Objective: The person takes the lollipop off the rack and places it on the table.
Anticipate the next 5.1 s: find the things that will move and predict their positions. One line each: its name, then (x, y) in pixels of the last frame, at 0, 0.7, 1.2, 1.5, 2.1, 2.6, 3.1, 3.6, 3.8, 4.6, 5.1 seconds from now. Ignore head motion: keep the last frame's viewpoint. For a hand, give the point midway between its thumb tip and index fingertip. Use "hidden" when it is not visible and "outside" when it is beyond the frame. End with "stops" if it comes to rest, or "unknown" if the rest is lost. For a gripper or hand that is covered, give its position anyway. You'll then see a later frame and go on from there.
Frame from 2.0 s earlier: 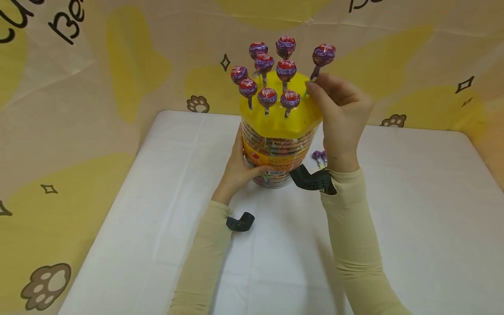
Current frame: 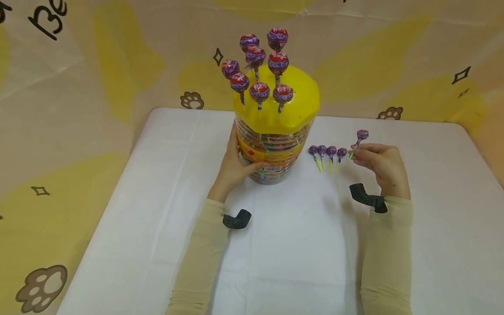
purple lollipop with green stick: (360, 139) (354, 156) (352, 158) stops
right hand: (353, 149) (350, 165) (348, 165) (347, 165) (346, 166) (350, 164) (353, 143) (344, 127) (323, 120) (290, 108) (279, 106)

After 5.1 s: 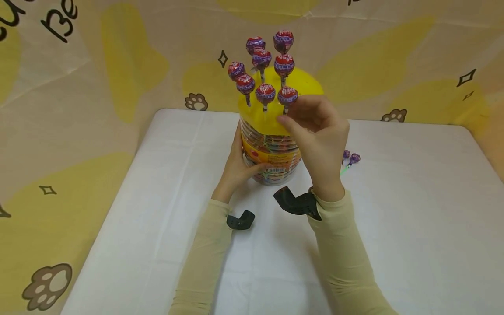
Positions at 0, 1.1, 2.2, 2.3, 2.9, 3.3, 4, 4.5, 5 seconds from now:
purple lollipop with yellow stick: (287, 101) (312, 95) (355, 123) (356, 126) (366, 147) (369, 160) (364, 164) stops
right hand: (284, 108) (301, 102) (345, 128) (348, 130) (361, 150) (365, 162) (360, 167) (357, 165) (358, 164)

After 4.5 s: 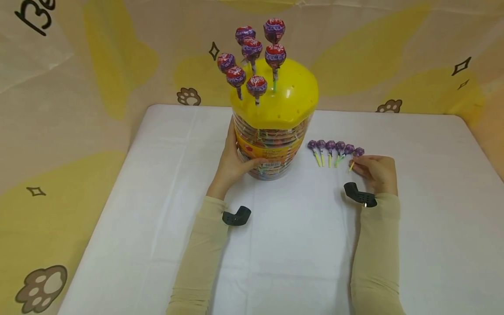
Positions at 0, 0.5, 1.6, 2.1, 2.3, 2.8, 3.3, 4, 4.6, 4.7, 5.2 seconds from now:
purple lollipop with green stick: (275, 63) (275, 63) (275, 63) (275, 63) (275, 63) (275, 63) (275, 63) (276, 63) (278, 62) (278, 62) (294, 51)
right hand: (353, 158) (353, 157) (359, 153) (357, 128) (350, 122) (330, 115) (302, 92) (270, 77) (272, 72) (272, 71) (280, 62)

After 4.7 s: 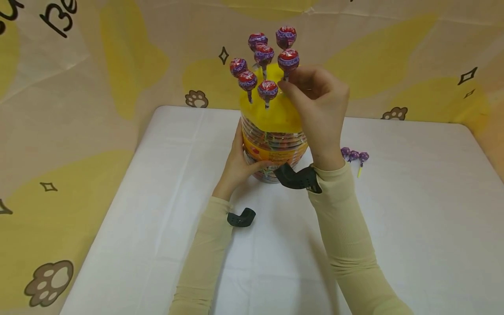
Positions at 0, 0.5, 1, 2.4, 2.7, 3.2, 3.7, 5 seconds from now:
purple lollipop with green stick: (287, 67) (303, 57) (318, 63) (373, 129) (390, 136) (378, 156) (377, 160) (374, 162)
right hand: (282, 76) (290, 67) (303, 71) (365, 137) (381, 143) (374, 163) (374, 166) (370, 166)

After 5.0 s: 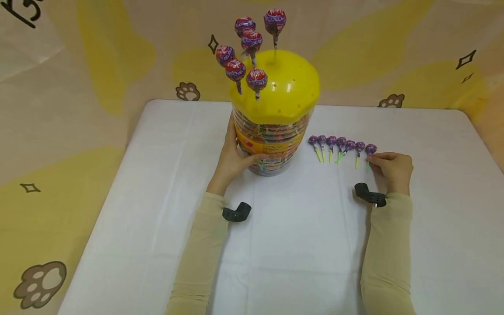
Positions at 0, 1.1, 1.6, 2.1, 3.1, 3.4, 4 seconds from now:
right hand: (367, 157) (372, 134) (370, 125) (363, 122) (314, 74) (296, 54) (274, 43)

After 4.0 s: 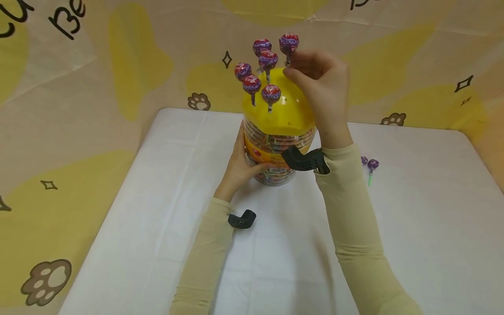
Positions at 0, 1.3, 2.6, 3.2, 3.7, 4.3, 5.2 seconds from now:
purple lollipop with yellow stick: (289, 50) (299, 47) (341, 88) (371, 117) (387, 138) (393, 148) (391, 161)
right hand: (286, 62) (292, 55) (328, 95) (360, 124) (380, 142) (386, 153) (385, 164)

